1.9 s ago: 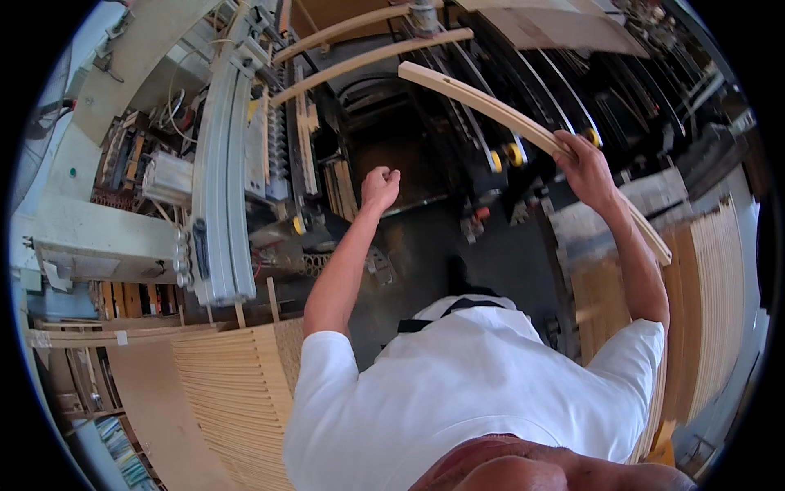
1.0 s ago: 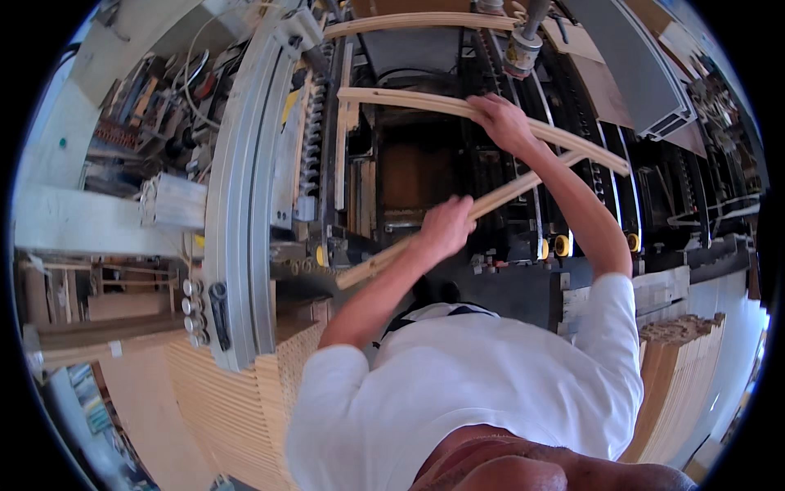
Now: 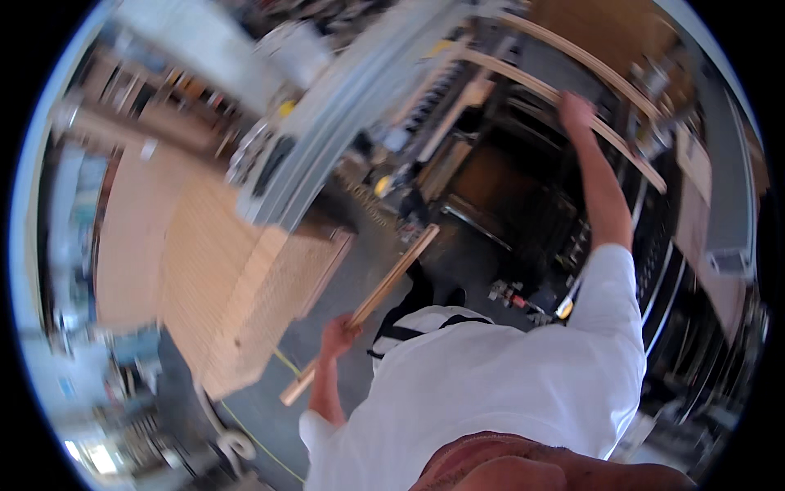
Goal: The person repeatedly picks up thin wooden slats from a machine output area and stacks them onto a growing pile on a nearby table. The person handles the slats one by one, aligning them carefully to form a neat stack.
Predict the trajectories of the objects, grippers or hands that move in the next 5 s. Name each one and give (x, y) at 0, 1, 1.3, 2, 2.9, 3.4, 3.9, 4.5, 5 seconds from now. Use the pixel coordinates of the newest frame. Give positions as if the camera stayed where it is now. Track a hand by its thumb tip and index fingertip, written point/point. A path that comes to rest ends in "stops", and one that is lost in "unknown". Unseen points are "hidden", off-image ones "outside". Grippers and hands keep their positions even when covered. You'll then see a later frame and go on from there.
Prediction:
curved wooden slat: (362, 314) (187, 351) (183, 338) hidden hidden hidden hidden hidden hidden
curved wooden slat: (573, 107) (583, 110) (583, 110) (583, 110) (583, 110) (583, 110) (581, 112) (482, 264) (372, 287)
curved wooden slat: hidden hidden hidden hidden hidden outside (558, 454) (597, 166) (585, 114)
left hand: (360, 328)/(359, 316) (215, 379)/(220, 375) (189, 328)/(192, 331) (189, 287)/(189, 287) (380, 261)/(386, 248) (522, 203)/(526, 193) (568, 123)/(577, 97) (491, 283)/(505, 268) (370, 303)/(366, 282)
right hand: (562, 100)/(566, 100) (500, 93)/(507, 84) (387, 214)/(387, 205) (409, 306)/(415, 297) outside outside (543, 470)/(568, 466) (579, 150)/(577, 134) (564, 102)/(569, 100)

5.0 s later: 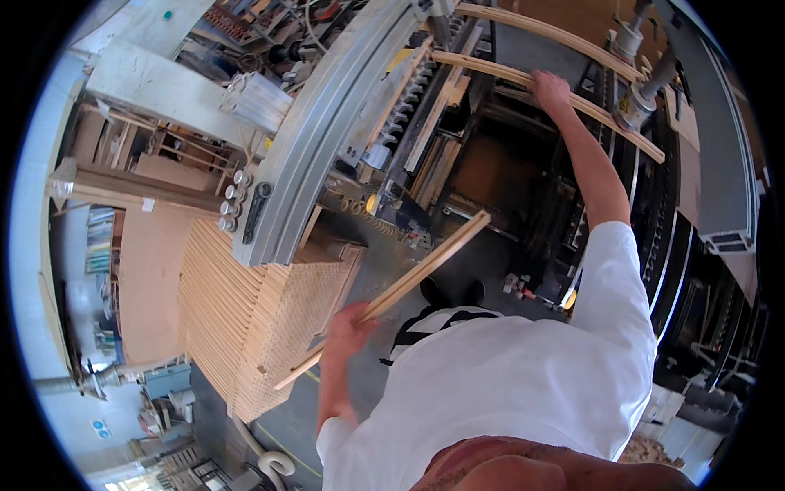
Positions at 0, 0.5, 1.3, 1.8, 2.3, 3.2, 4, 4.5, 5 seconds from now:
curved wooden slat: (374, 308) (360, 340) (219, 394) (210, 349) hidden hidden hidden hidden hidden
curved wooden slat: (554, 91) (555, 84) (553, 94) (553, 94) (553, 94) (553, 94) (552, 95) (484, 260) (442, 284)
curved wooden slat: hidden hidden hidden hidden hidden outside (596, 405) (602, 177) (579, 171)
left hand: (376, 322)/(368, 304) (370, 342)/(361, 329) (222, 395)/(225, 393) (208, 344)/(212, 347) (190, 320)/(188, 319) (499, 316)/(505, 305) (542, 107)/(544, 84) (498, 279)/(507, 262) (433, 297)/(441, 280)
right hand: (531, 84)/(535, 80) (530, 73)/(537, 69) (397, 206)/(396, 197) (422, 321)/(424, 309) (422, 357)/(431, 340) outside (578, 427)/(597, 414) (595, 181)/(594, 154) (575, 118)/(579, 120)

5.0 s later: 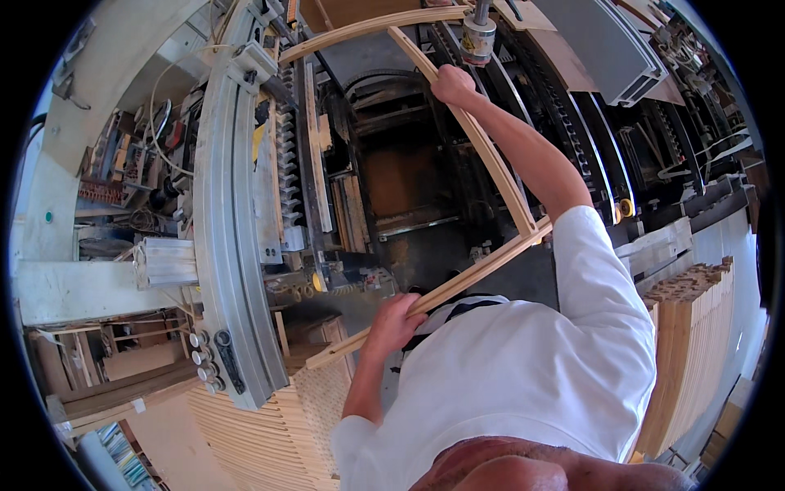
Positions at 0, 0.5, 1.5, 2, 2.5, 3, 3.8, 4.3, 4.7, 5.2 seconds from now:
curved wooden slat: (423, 304) (411, 313) (407, 335) (405, 322) (396, 323) (400, 326) (394, 319) (403, 324) (409, 338) (401, 323)
curved wooden slat: (470, 125) (462, 111) (407, 86) (437, 139) (422, 132) (402, 127) stops
left hand: (424, 319)/(421, 300) (408, 330)/(402, 312) (408, 349)/(401, 334) (408, 334)/(401, 322) (404, 327)/(398, 319) (406, 329)/(403, 324) (403, 325)/(396, 323) (408, 331)/(402, 330) (412, 342)/(407, 341) (406, 330)/(401, 327)
right hand: (437, 84)/(442, 83) (426, 72)/(432, 70) (374, 78)/(377, 73) (409, 120)/(400, 113) (417, 136)/(396, 123) (370, 63)/(379, 51) (366, 25)/(365, 34) (362, 22)/(367, 28) (355, 24)/(356, 34) (367, 121)/(373, 104)

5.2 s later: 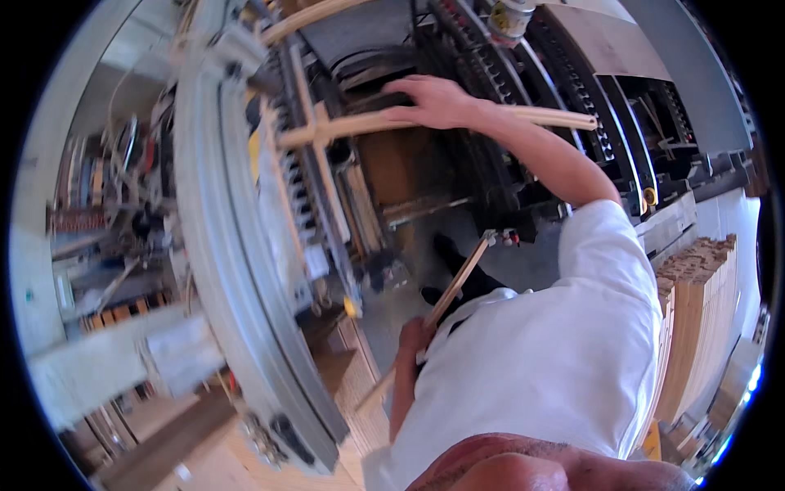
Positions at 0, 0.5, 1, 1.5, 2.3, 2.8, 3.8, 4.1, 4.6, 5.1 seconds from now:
curved wooden slat: (429, 322) (426, 348) (443, 350) (443, 354) (430, 455) outside hidden hidden hidden hidden
curved wooden slat: (439, 115) (450, 74) (424, 56) (416, 56) (416, 52) (415, 70) (415, 70) (415, 70) (415, 70) (421, 60)
curved wooden slat: hidden hidden hidden hidden hidden hidden hidden hidden (650, 376) (674, 349)
left hand: (434, 327)/(427, 323) (437, 346)/(431, 341) (452, 345)/(445, 341) (452, 354)/(441, 348) (446, 471)/(433, 466) outside outside/(279, 490) (399, 394)/(392, 383) (503, 273)/(501, 262) (418, 81)/(401, 54)
right hand: (389, 112)/(390, 89) (429, 78)/(419, 68) (409, 61)/(396, 52) (394, 61)/(384, 56) (363, 59)/(360, 41) (405, 292)/(397, 285) (509, 363)/(507, 350) (598, 374)/(608, 364) (643, 394)/(646, 393) (667, 381)/(679, 370)

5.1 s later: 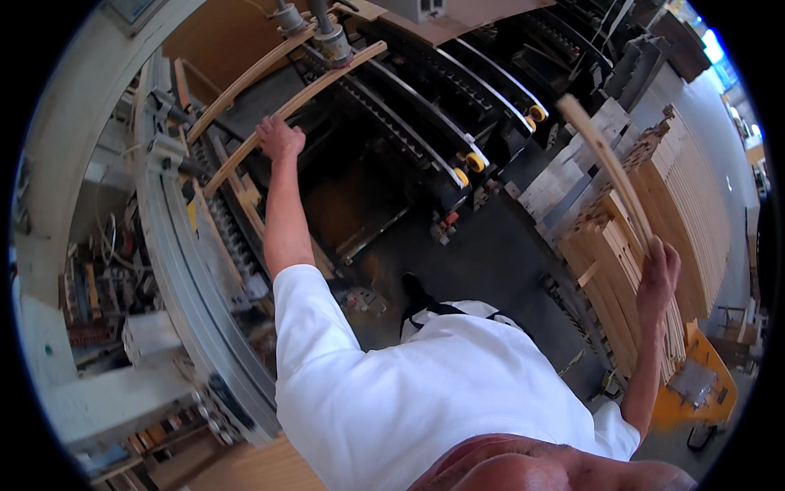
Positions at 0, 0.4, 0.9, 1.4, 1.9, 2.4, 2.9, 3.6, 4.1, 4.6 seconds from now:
curved wooden slat: (286, 112) (321, 148) (371, 277) (375, 341) (397, 377) outside outside outside hidden hidden
curved wooden slat: (643, 227) (459, 123) (301, 120) (287, 110) (288, 108) (281, 123) stops
left hand: (295, 128)/(277, 114) (337, 152)/(329, 141) (399, 276)/(385, 260) (393, 350)/(374, 348) (413, 395)/(398, 396) outside outside outside outside (396, 293)/(387, 286)
right hand: (651, 260)/(656, 240) (482, 130)/(464, 114) (299, 130)/(284, 127) (284, 117)/(283, 112) (283, 113)/(281, 111) (256, 200)/(250, 188) (377, 354)/(369, 353) (447, 297)/(444, 292) (455, 333)/(445, 321) (649, 277)/(654, 272)

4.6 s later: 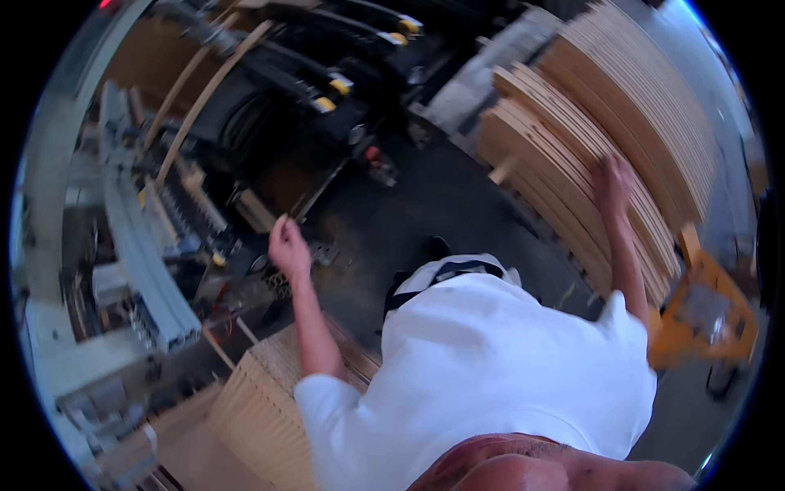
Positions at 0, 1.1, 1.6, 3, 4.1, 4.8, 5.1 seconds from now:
curved wooden slat: (205, 96) (217, 107) (238, 179) (320, 388) outside hidden hidden
curved wooden slat: hidden (319, 56) (225, 101) (199, 107) hidden (206, 95) (206, 95)
left hand: (290, 221)/(285, 217) (233, 112)/(226, 109) (289, 168)/(282, 161) (367, 403)/(360, 405) outside (307, 490)/outside (262, 340)/(256, 333)
right hand: (598, 165)/(603, 159) (337, 57)/(316, 49) (219, 110)/(209, 113) (186, 128)/(183, 118) (335, 253)/(326, 246) (348, 253)/(337, 241) (451, 174)/(445, 156)

